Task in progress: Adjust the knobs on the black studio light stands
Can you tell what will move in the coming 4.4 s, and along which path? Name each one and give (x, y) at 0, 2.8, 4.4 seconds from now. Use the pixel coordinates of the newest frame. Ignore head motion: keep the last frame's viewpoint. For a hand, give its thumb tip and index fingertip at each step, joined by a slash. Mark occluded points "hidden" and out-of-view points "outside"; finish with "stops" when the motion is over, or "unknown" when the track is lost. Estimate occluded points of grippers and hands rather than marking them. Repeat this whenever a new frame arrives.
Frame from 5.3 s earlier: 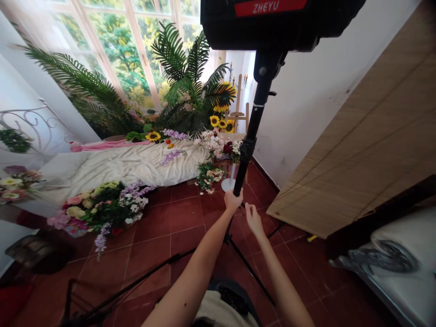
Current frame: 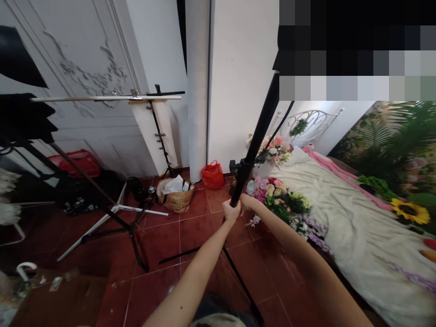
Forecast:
black light stand with dome reflector lamp: (244, 169) (247, 170) (240, 191)
left hand: (239, 200)/(238, 206) (241, 200)/(240, 207) (238, 217)/(236, 212)
right hand: (242, 215)/(237, 205) (242, 200)/(245, 178) (228, 205)/(230, 202)

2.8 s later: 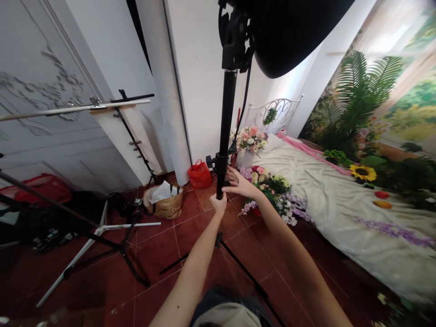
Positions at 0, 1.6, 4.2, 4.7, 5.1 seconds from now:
black light stand with dome reflector lamp: (221, 163) (218, 185) hidden (301, 225) hidden
left hand: (225, 193)/(225, 199) (226, 209)/(223, 205) unknown
right hand: (223, 192)/(224, 171) (213, 200)/(215, 197) (229, 224)/(228, 224) outside unknown

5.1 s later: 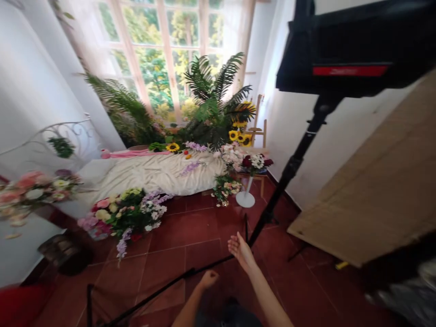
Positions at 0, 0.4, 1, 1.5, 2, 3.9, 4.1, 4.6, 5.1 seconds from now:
black light stand with ZHEYU studio light: (293, 166) (290, 165) (289, 162) (288, 164) (287, 165) (281, 192) stops
right hand: (237, 233)/(232, 238) (282, 222)/(280, 221) (288, 216)/(290, 218) (283, 217)/(283, 220) (292, 211)/(290, 220) (278, 207)/(279, 197) (285, 215)/(287, 208) (289, 217)/(287, 218) (288, 220)/(288, 227)

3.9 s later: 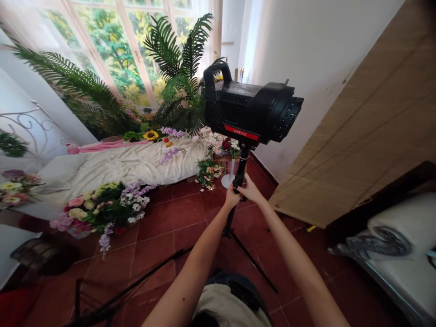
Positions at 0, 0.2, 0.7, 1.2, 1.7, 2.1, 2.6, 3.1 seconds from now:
right hand: (234, 186)/(237, 177) (242, 194)/(246, 186) (248, 195)/(247, 196) (245, 198)/(247, 204) stops

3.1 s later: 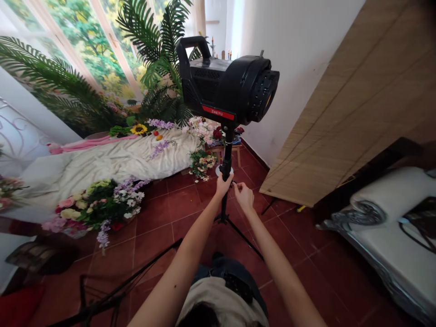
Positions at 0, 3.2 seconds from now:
black light stand with dome reflector lamp: (112, 300) outside
right hand: (234, 184)/(236, 187) outside

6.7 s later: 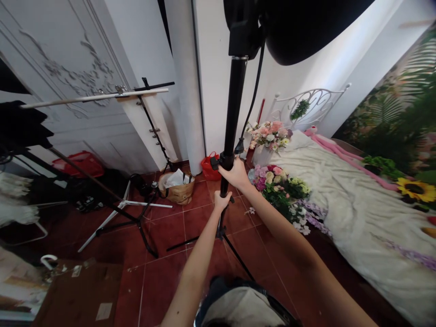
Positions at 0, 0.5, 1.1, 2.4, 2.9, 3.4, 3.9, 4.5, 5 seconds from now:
left hand: (232, 193)/(228, 198) (232, 194)/(228, 198) (231, 195)/(228, 199) (231, 195)/(229, 198) (231, 194)/(229, 198) (232, 194)/(228, 199) (231, 196)/(228, 200) (230, 198)/(228, 200) (236, 218)/(227, 210)
right hand: (218, 166)/(221, 162) (233, 201)/(230, 195) unknown

